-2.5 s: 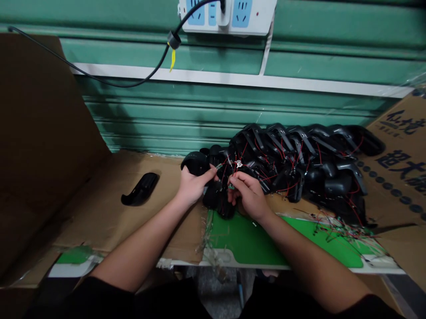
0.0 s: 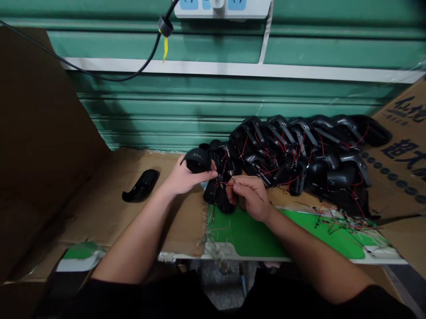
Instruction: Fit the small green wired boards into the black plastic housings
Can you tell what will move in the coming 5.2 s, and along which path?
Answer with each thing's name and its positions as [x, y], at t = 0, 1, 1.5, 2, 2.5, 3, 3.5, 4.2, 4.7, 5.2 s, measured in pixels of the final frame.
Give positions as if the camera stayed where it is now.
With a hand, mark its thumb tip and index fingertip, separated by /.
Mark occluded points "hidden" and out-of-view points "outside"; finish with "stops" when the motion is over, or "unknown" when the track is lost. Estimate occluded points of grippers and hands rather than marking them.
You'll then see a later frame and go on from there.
small green board with red wires: [230, 183] [243, 173] [227, 177] [227, 173] [226, 175] [226, 174] [228, 176] [229, 175] [234, 177] [234, 181]
left hand: [217, 176]/[213, 172] [221, 173]/[215, 166] [223, 176]/[220, 171] [218, 170]/[215, 166] [219, 172]/[216, 167] [221, 168]/[217, 167] [216, 163]/[214, 165] [219, 164]/[217, 168] [224, 166]/[219, 169] [220, 163]/[215, 166]
right hand: [233, 185]/[232, 202] [247, 172]/[246, 188] [227, 182]/[225, 189] [230, 180]/[230, 177] [229, 181]/[226, 178] [228, 178]/[229, 183] [234, 173]/[231, 185] [232, 171]/[233, 178] [237, 165]/[236, 176] [237, 166]/[235, 174]

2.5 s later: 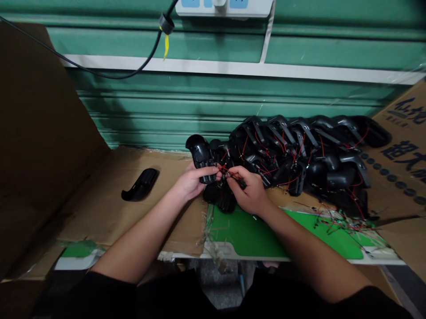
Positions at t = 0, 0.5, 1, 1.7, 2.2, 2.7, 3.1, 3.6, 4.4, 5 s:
black curved plastic housing: [200, 156] [201, 156] [198, 156] [200, 159] [203, 159] [199, 159] [198, 159] [188, 154] [197, 156] [204, 160]
small green board with red wires: [226, 175] [226, 174] [228, 175] [229, 174] [234, 176] [234, 180] [233, 183] [237, 182] [234, 177] [229, 182]
small green board with red wires: [220, 169] [222, 168] [219, 167] [219, 168] [222, 170] [219, 170] [218, 170] [206, 164] [214, 169] [221, 170]
left hand: [219, 171]/[216, 166] [222, 167]/[217, 166] [216, 162]/[214, 164] [219, 163]/[217, 167] [224, 165]/[219, 168] [220, 163]/[215, 165] [218, 162]/[214, 165] [205, 154]/[203, 157] [212, 168]/[212, 161] [225, 174]/[222, 172]
right hand: [228, 180]/[226, 178] [228, 177]/[229, 182] [234, 173]/[231, 185] [232, 170]/[233, 177] [237, 165]/[236, 176] [237, 165]/[235, 174] [240, 168]/[236, 173] [244, 182]/[241, 189] [249, 184]/[248, 183] [237, 187]/[239, 185]

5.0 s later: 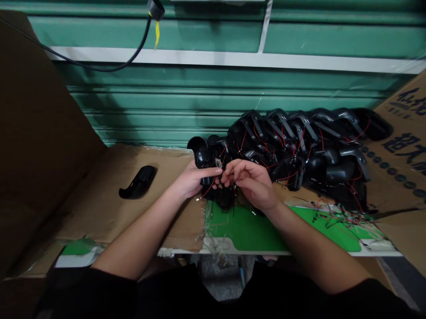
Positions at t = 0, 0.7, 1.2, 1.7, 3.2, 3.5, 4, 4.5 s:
black curved plastic housing: [201, 156] [193, 152] [196, 153] hidden [208, 159] [214, 160] [223, 165] [223, 166]
small green board with red wires: [227, 178] [222, 187] [240, 168] [246, 159] [227, 173] [231, 170] stops
small green board with red wires: [218, 166] [210, 158] [211, 167] hidden [187, 213] [187, 213] hidden hidden
left hand: [223, 170]/[220, 169] [215, 162]/[211, 165] [215, 174]/[211, 171] unknown
right hand: [235, 183]/[237, 181] [222, 190]/[222, 191] [239, 172]/[242, 177] [246, 158]/[246, 162] [226, 179]/[225, 170] [232, 173]/[229, 164] [231, 168]/[233, 163] [230, 170]/[228, 166]

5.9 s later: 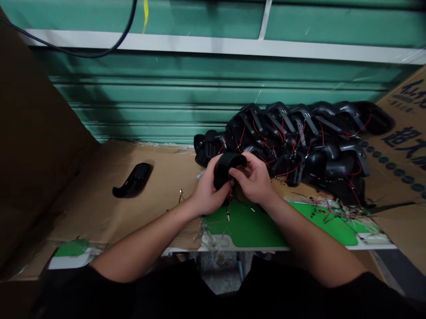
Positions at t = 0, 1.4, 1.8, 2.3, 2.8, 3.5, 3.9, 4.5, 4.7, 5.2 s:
black curved plastic housing: [228, 167] [217, 159] [221, 161] [222, 162] [222, 162] [222, 162] [222, 162] [220, 158] [220, 159] [222, 162]
small green board with red wires: [230, 175] [227, 170] [224, 169] [224, 170] [224, 170] [224, 170] [227, 168] [225, 165] [224, 167] [224, 170]
left hand: [232, 181]/[227, 156] [236, 172]/[221, 165] [241, 176]/[224, 167] [242, 178]/[225, 167] [238, 177]/[225, 168] [237, 177]/[223, 166] [232, 174]/[225, 164] [225, 169]/[222, 164] [226, 170]/[223, 164] [226, 174]/[222, 168]
right hand: [227, 171]/[237, 168] [229, 167]/[229, 169] [227, 169]/[226, 170] [227, 169]/[225, 170] [228, 172]/[225, 171] [229, 173]/[226, 171] [231, 172]/[228, 169] [228, 169]/[232, 167] [228, 172]/[229, 168] [231, 175]/[224, 172]

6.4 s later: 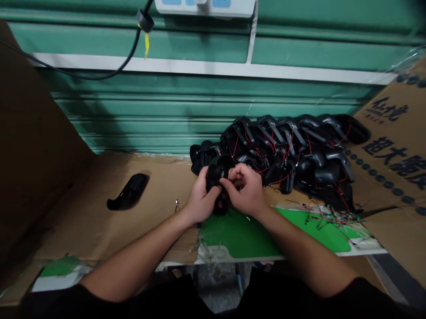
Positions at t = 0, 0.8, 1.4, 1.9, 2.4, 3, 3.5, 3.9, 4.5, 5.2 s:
black curved plastic housing: [219, 173] [215, 158] [281, 122] stops
black curved plastic housing: [129, 192] [129, 192] [129, 192] [151, 189] [170, 166] [184, 164] [201, 162] [204, 166] [192, 161] [188, 204]
small green board with red wires: hidden hidden [180, 221] [180, 221] [180, 221] [176, 222] [221, 169] [217, 173] stops
small green board with red wires: hidden hidden hidden hidden hidden hidden hidden hidden [210, 166] [189, 234]
left hand: [223, 184]/[219, 175] [215, 177]/[212, 165] [159, 169]/[133, 161] [157, 166]/[151, 168] [171, 167]/[161, 162] unknown
right hand: [222, 181]/[231, 179] [232, 170]/[237, 160] [284, 127]/[286, 124] [282, 135]/[289, 124] [196, 227]/[201, 218] [197, 217]/[193, 221] [224, 167]/[223, 165] [218, 174]/[219, 171] [218, 174]/[220, 176] [226, 180]/[218, 171]

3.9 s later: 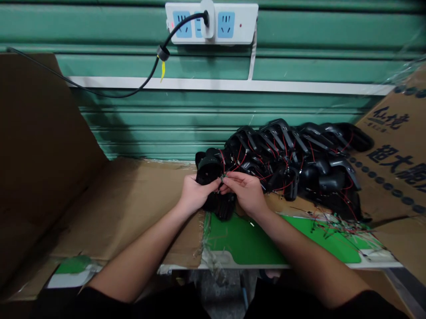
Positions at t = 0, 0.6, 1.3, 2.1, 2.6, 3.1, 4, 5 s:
black curved plastic housing: [209, 172] [199, 167] [193, 208] [214, 176] [216, 174] [219, 176] [225, 180] [218, 174]
small green board with red wires: [222, 179] [222, 180] [222, 179] [225, 180] [227, 178] [228, 177] [230, 186] [226, 182]
small green board with red wires: hidden [215, 171] [194, 237] [200, 239] stops
left hand: [223, 180]/[212, 187] [216, 174]/[209, 179] [182, 223]/[184, 218] [222, 180]/[219, 175] [230, 186]/[221, 175] [232, 187]/[223, 175] [231, 193]/[227, 181] [231, 186]/[221, 179]
right hand: [222, 179]/[223, 177] [222, 179]/[225, 182] [230, 185]/[223, 176] [227, 184]/[226, 177] [226, 180]/[227, 174] [229, 178]/[228, 174] [225, 183]/[233, 178] [229, 182]/[229, 184]

